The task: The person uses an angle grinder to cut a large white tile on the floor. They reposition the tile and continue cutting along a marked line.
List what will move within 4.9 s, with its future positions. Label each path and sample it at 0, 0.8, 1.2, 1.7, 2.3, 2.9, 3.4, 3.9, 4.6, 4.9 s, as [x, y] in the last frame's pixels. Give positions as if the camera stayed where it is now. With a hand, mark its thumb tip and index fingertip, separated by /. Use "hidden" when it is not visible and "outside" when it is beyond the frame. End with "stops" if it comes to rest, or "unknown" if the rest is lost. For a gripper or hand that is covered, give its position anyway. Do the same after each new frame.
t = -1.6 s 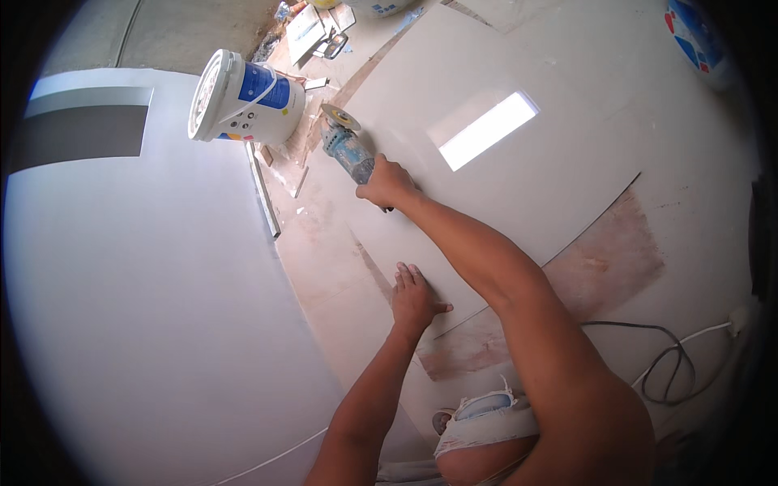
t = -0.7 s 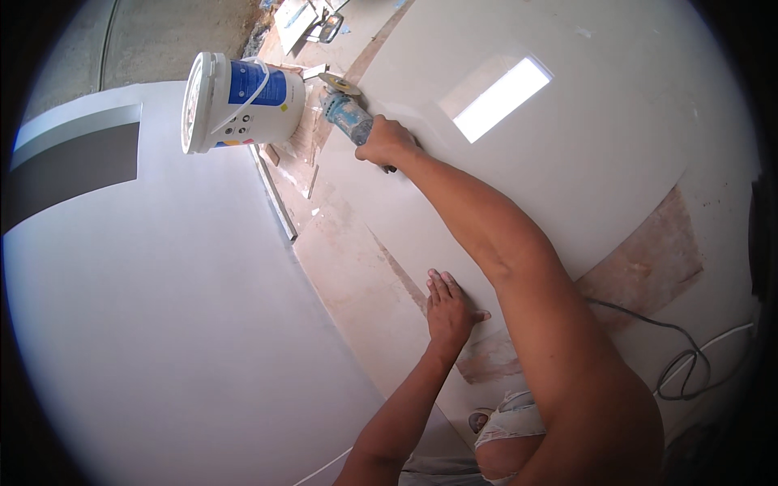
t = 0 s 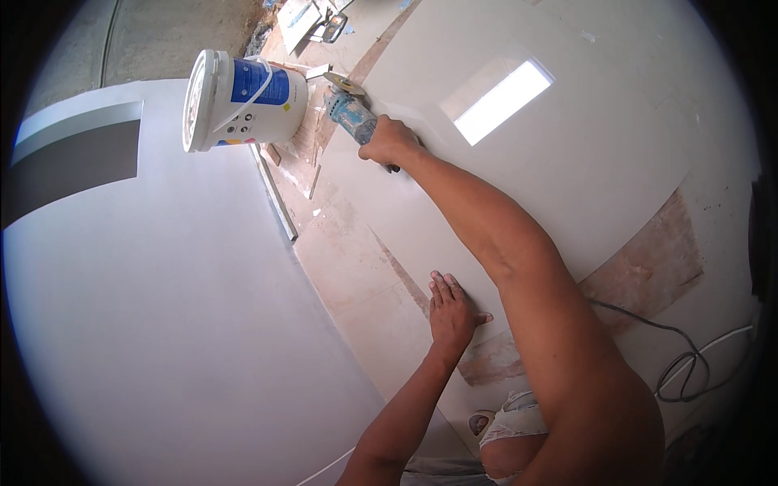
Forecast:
right hand: [368, 155]/[384, 132] [369, 155]/[384, 134] [369, 155]/[385, 132] [369, 155]/[385, 134] [369, 154]/[384, 134] [371, 156]/[386, 138] [374, 158]/[388, 143] [377, 160]/[392, 141] [378, 164]/[396, 145] [381, 166]/[397, 147]

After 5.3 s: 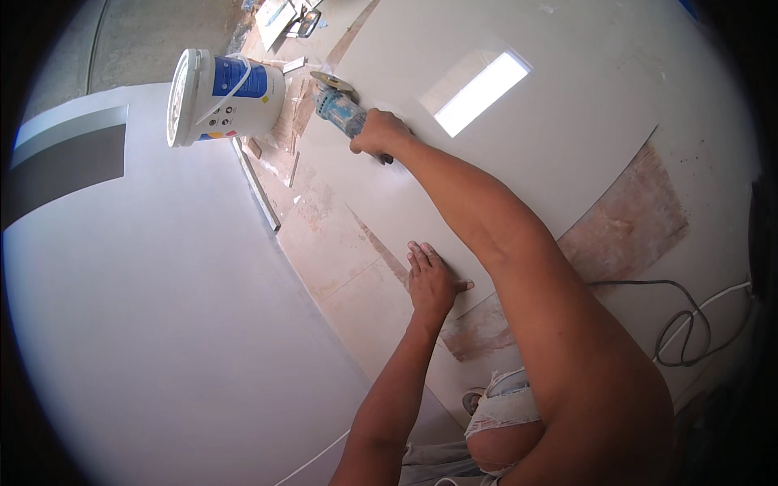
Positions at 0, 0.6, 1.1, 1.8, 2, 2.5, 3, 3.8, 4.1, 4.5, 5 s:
blue corded angle grinder: [342, 113] [345, 115] [348, 117] [352, 120] [354, 122] [360, 123] [364, 121] [360, 125] [359, 126] [362, 128] [364, 130]
right hand: [359, 151]/[374, 131] [364, 153]/[378, 134] [368, 156]/[382, 136] [374, 160]/[387, 139] [373, 162]/[388, 141] [379, 164]/[394, 143] [381, 163]/[401, 142] [379, 169]/[395, 147] [381, 171]/[394, 149] [384, 172]/[397, 150] [386, 174]/[401, 151]

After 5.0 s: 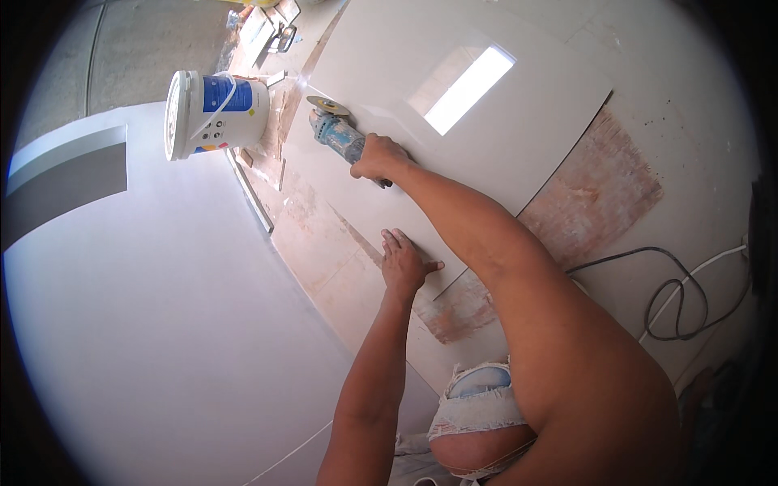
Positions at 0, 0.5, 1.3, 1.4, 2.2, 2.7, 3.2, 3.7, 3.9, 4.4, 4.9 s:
blue corded angle grinder: [340, 136] [342, 138] [345, 140] [346, 141] [350, 141] [352, 145] [355, 146] [358, 148] [361, 148] [363, 151] [364, 154]
right hand: [361, 174]/[375, 153] [364, 177]/[377, 155] [368, 180]/[381, 159] [368, 180]/[382, 158] [372, 184]/[387, 160] [375, 186]/[391, 160] [378, 188]/[394, 162] [382, 190]/[396, 162] [384, 191]/[399, 162] [387, 194]/[402, 165] [388, 198]/[404, 168]

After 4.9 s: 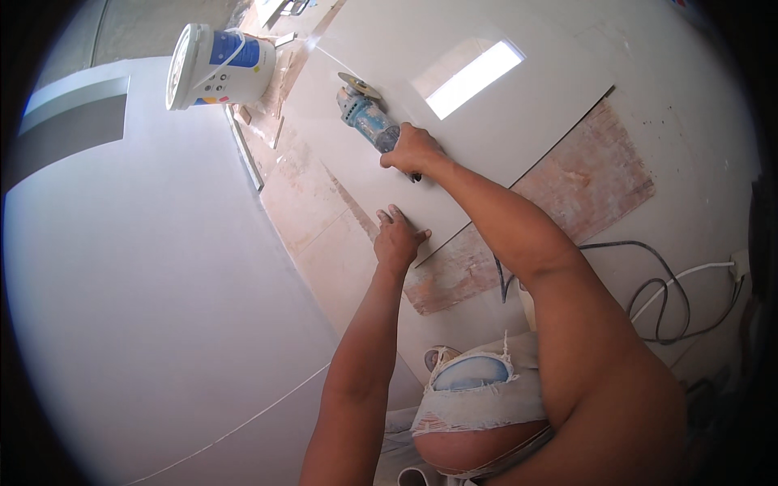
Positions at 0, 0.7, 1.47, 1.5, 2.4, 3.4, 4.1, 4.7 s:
blue corded angle grinder: [368, 119] [373, 124] [382, 131] [383, 131] [383, 135] [392, 142] [396, 144] [400, 150]
right hand: [387, 164]/[405, 138] [393, 169]/[410, 143] [400, 177]/[419, 152] [400, 177]/[420, 152] [402, 182]/[423, 156] [412, 190]/[429, 163] [416, 192]/[434, 166] [418, 199]/[436, 174]

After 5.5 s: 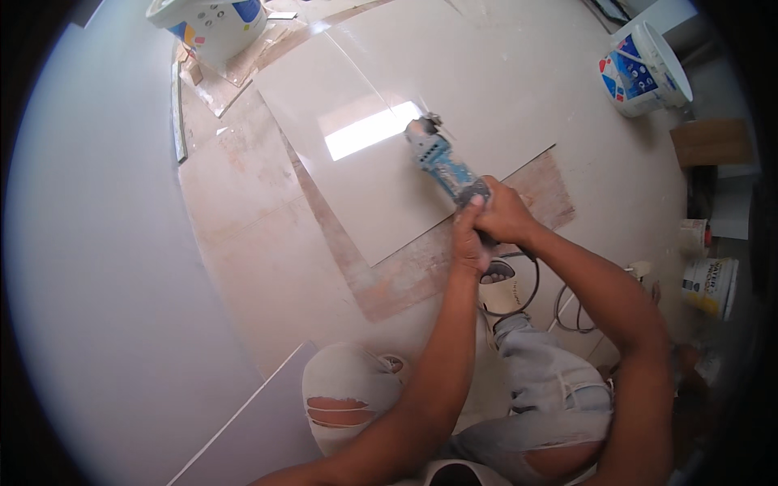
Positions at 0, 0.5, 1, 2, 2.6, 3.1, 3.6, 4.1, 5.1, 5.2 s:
blue corded angle grinder: [446, 166] [397, 178] [371, 162] [380, 147] [382, 146] [382, 144] [382, 144] [385, 148] stops
left hand: [473, 196]/[480, 185] [427, 211]/[430, 199] [387, 193]/[396, 190] [390, 170]/[403, 170] [391, 168]/[405, 167] [391, 167]/[406, 167] [394, 169]/[406, 169] [394, 172]/[408, 173] stops
right hand: [467, 213]/[476, 192] [419, 225]/[425, 202] [385, 209]/[391, 192] [388, 186]/[395, 175] [388, 185]/[396, 174] [388, 184]/[397, 172] [390, 185]/[397, 174] [392, 188]/[397, 178] stops

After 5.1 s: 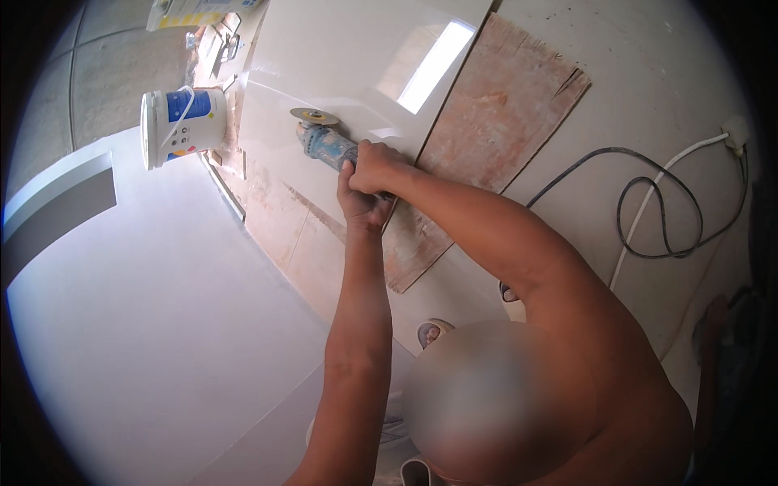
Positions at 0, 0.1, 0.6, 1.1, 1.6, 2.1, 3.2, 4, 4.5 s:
blue corded angle grinder: [329, 146] [331, 145] [334, 147] [336, 149] [337, 152] [341, 154] [344, 155] [340, 158] [339, 160]
left hand: [343, 164]/[372, 149] [345, 164]/[374, 149] [350, 165]/[376, 150] [352, 165]/[379, 152] [353, 167]/[380, 155] [354, 171]/[384, 157] [366, 171]/[385, 159] [355, 177]/[383, 162] unknown
right hand: [354, 178]/[368, 157] [356, 178]/[370, 157] [359, 180]/[374, 159] [362, 183]/[377, 161] [363, 185]/[377, 163] [367, 188]/[380, 168] [373, 189]/[388, 164] [365, 192]/[379, 172] [364, 195]/[378, 173]

